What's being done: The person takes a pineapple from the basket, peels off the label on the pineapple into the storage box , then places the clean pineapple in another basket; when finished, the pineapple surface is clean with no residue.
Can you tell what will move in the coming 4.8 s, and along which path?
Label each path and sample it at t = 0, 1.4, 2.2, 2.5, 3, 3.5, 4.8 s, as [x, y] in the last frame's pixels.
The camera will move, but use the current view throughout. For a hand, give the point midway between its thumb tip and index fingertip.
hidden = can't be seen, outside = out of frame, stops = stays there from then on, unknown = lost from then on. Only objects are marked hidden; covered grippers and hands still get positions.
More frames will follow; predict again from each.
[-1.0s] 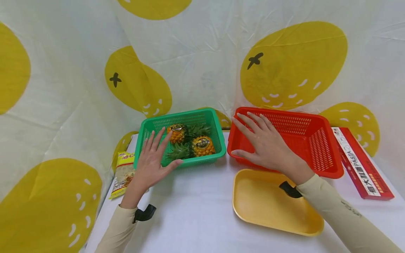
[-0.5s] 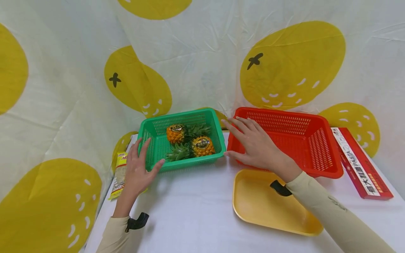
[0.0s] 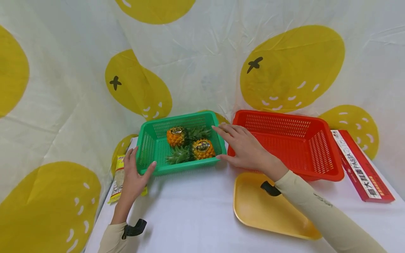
right hand: [219, 142] [202, 147] [201, 149] [201, 150] [203, 151] [202, 152] [202, 148]

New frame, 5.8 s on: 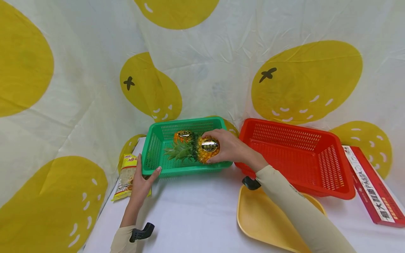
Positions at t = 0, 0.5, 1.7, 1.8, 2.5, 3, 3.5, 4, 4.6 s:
small pineapple with green crown: [201, 150] [201, 152] [200, 169] [199, 171] [199, 182] [198, 189] [197, 196] stops
black and gold oval label: [209, 145] [209, 147] [210, 165] [209, 166] [209, 176] [208, 183] [207, 190] stops
right hand: [207, 151] [208, 154] [208, 170] [207, 173] [206, 183] [207, 190] [206, 196] stops

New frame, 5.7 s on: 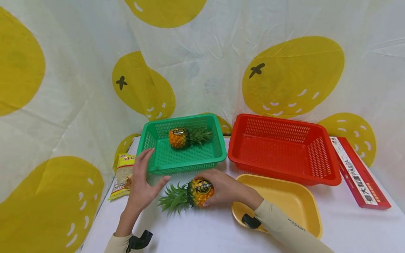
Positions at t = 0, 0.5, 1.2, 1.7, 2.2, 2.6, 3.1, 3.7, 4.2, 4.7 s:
left hand: [165, 163] [179, 172] [189, 181] [194, 186] [196, 189] [197, 193] stops

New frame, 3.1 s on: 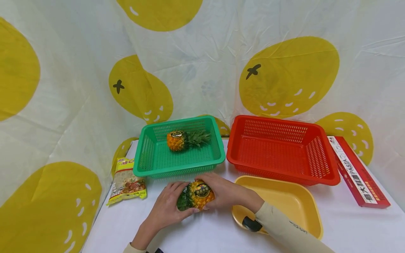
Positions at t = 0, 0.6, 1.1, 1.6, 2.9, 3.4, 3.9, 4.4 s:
black and gold oval label: [201, 190] [202, 191] [202, 191] [202, 191] [202, 193] [203, 188] [223, 189] [239, 190]
right hand: [203, 193] [203, 192] [202, 188] [203, 192] [206, 187] [210, 189] [227, 186] [244, 187]

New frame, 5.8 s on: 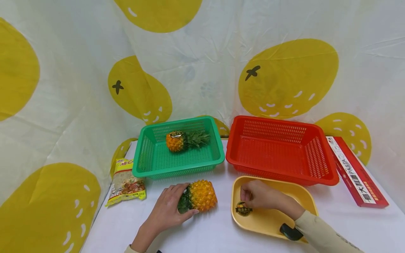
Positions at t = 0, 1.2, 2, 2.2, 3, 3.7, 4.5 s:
right hand: [249, 205] [244, 199] [228, 192] [220, 192] [204, 193] [202, 195] [203, 197]

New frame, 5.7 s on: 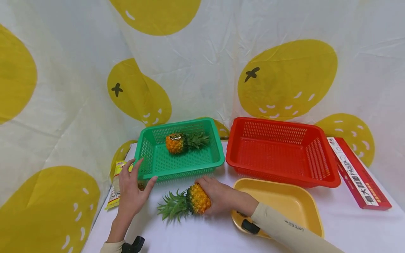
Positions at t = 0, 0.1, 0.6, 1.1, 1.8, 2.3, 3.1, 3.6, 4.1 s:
small pineapple with green crown: [192, 200] [192, 200] [192, 200] [192, 200] [192, 200] [193, 200] [200, 187] [209, 173] [220, 159]
left hand: [153, 169] [150, 169] [148, 169] [145, 167] stops
right hand: [203, 200] [202, 200] [202, 201] [202, 201] [201, 200] [203, 199] [211, 186] [220, 173] [229, 161]

